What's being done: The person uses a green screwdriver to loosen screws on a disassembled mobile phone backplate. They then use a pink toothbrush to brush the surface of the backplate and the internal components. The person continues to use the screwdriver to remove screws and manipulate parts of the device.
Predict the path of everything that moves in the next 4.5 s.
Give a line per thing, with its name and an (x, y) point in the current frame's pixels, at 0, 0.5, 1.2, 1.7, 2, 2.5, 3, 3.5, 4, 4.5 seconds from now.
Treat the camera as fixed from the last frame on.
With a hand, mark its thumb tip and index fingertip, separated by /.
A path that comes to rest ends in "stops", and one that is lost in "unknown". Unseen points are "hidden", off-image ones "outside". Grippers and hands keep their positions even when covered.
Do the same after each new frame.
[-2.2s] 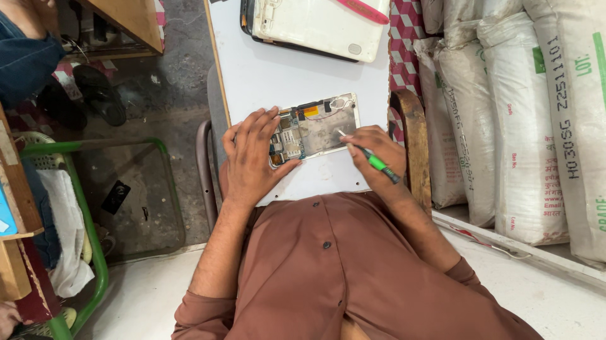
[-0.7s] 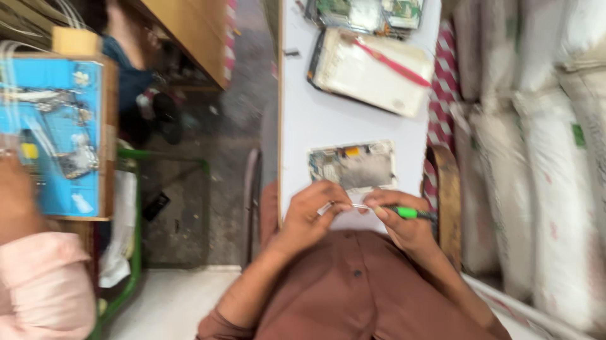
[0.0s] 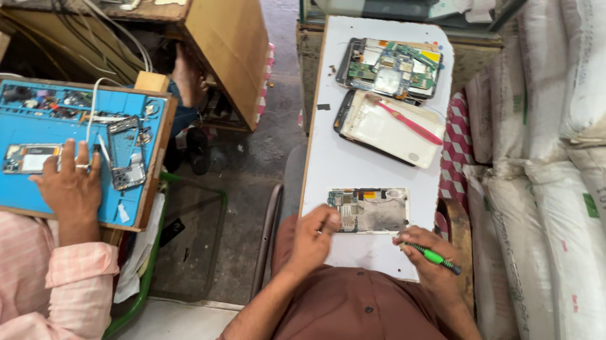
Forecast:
green and black screwdriver: (431, 256) (471, 253) (424, 241) (435, 238) (417, 241) (412, 238) (414, 237) (431, 237) (453, 236) (439, 235)
left hand: (338, 215)/(336, 221) (261, 197)/(249, 186) (354, 220)/(331, 175) (353, 237)/(343, 183) (353, 234)/(345, 182) (354, 234)/(346, 182) stops
right hand: (404, 248)/(403, 239) (449, 240)/(449, 229) (408, 229)/(412, 219) (417, 224)/(420, 217) (401, 228)/(405, 220) (398, 225)/(402, 218) (399, 223)/(402, 217) (415, 221)/(417, 208) (442, 223)/(450, 207) (425, 221)/(427, 212)

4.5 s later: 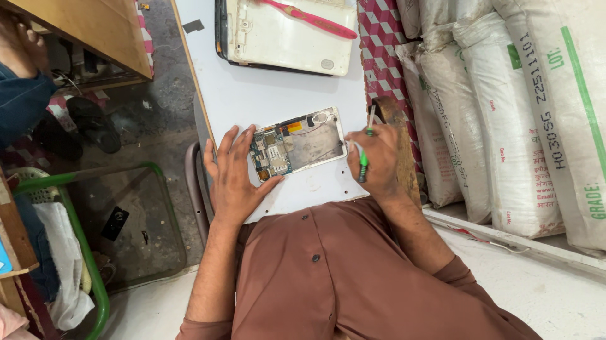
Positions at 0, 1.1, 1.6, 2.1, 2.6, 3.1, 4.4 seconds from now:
green and black screwdriver: (365, 154) (333, 54) (369, 125) (370, 149) (374, 156) (363, 163) (369, 167)
pink toothbrush: (313, 20) (306, 21) (325, 122) (334, 144) (343, 142) (332, 149) (337, 152)
right hand: (348, 143)/(347, 133) (322, 42)/(318, 22) (347, 128)/(349, 111) (352, 150)/(347, 141) (368, 148)/(359, 145) (362, 155)/(351, 148) (357, 162)/(354, 155)

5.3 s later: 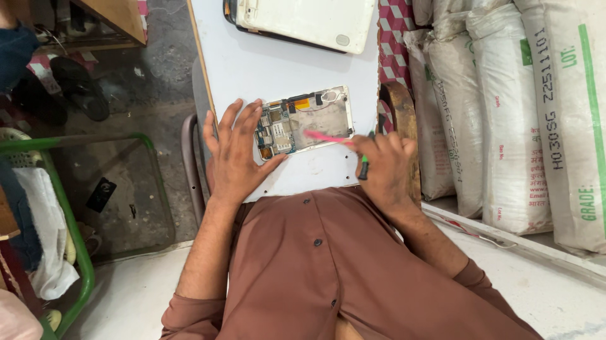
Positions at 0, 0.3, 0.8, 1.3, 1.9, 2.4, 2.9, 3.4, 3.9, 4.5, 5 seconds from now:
green and black screwdriver: (366, 156) (368, 155) (383, 141) (397, 145) (401, 139) (408, 136) (404, 131) (403, 142) (417, 144) (409, 147) (406, 145)
pink toothbrush: (334, 140) (335, 142) (354, 118) (366, 118) (380, 103) (377, 105) (372, 100) (373, 118) (379, 122) (379, 120) (376, 116)
right hand: (365, 146)/(356, 138) (364, 144)/(357, 140) (371, 128)/(373, 127) (382, 139)/(377, 118) (388, 127)/(387, 106) (397, 128)/(390, 110) (391, 124)/(385, 101) (393, 138)/(385, 118) (405, 143)/(392, 122) (396, 137)/(387, 120) (397, 136)/(385, 121)

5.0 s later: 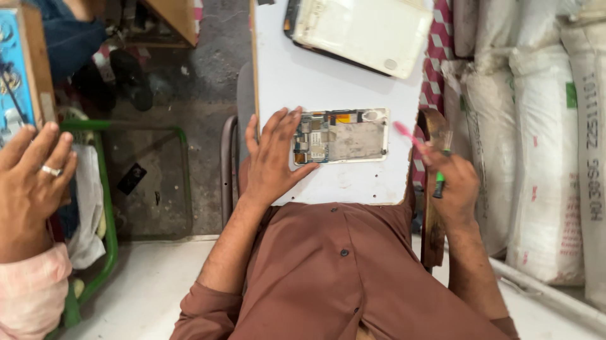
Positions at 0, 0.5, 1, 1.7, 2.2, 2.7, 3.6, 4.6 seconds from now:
green and black screwdriver: (441, 174) (430, 170) (445, 172) (435, 170) (436, 174) (444, 169) (447, 179) (424, 160)
pink toothbrush: (415, 141) (406, 134) (423, 131) (411, 134) (413, 137) (424, 129) (428, 139) (396, 122)
left hand: (317, 168)/(298, 115) (314, 170)/(292, 120) (320, 176)/(297, 127) (321, 172)/(299, 124) (323, 172)/(301, 123) (322, 170)/(300, 122) (318, 179)/(301, 130) (310, 169)/(283, 120)
right hand: (433, 164)/(424, 148) (419, 155)/(417, 145) (432, 158)/(435, 146) (426, 158)/(428, 149) (423, 160)/(426, 149) (430, 156)/(435, 147) (437, 160)/(438, 147) (412, 148)/(412, 136)

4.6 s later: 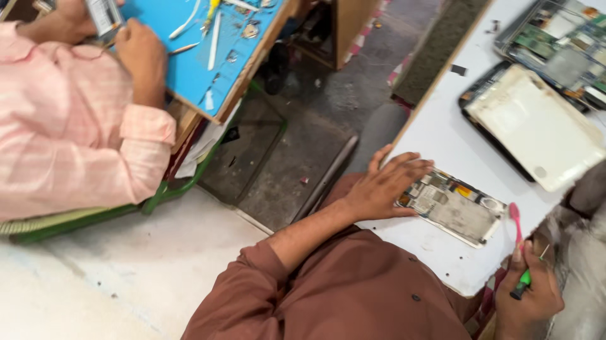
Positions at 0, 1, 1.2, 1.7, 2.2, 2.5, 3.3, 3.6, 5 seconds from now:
green and black screwdriver: (526, 277) (525, 292) (524, 290) (528, 294) (528, 292) (530, 292) (526, 294) (525, 293) (509, 294)
pink toothbrush: (518, 229) (515, 245) (516, 244) (520, 248) (521, 246) (523, 245) (523, 249) (523, 248) (510, 251)
left hand: (419, 218)/(433, 168) (421, 229)/(438, 182) (422, 227)/(438, 181) (422, 230)/(438, 183) (420, 229)/(435, 183) (419, 229)/(434, 184) (418, 229)/(431, 183) (416, 228)/(430, 183) (407, 229)/(425, 186)
right hand: (521, 259)/(525, 250) (521, 274)/(527, 268) (518, 274)/(525, 264) (521, 274)/(528, 266) (518, 270)/(525, 262) (521, 271)/(529, 264) (520, 275)/(526, 267) (518, 270)/(523, 264) (503, 272)/(514, 263)

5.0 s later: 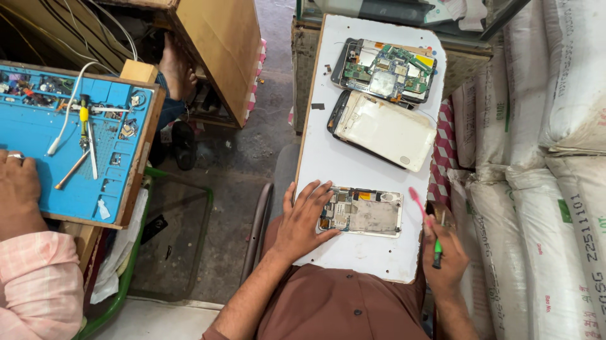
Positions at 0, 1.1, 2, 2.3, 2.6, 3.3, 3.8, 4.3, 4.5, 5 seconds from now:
green and black screwdriver: (438, 246) (427, 243) (429, 245) (429, 244) (429, 243) (430, 239) (428, 240) (428, 241) (429, 243) (432, 245)
pink toothbrush: (422, 210) (408, 207) (410, 210) (411, 210) (409, 210) (418, 204) (413, 205) (407, 209) (409, 210) (414, 211)
right hand: (426, 230)/(429, 218) (415, 228)/(417, 217) (421, 230)/(422, 218) (419, 229)/(422, 217) (418, 229)/(421, 217) (420, 225)/(423, 213) (417, 226)/(421, 215) (417, 228)/(420, 216) (421, 229)/(423, 216) (424, 229)/(427, 219)

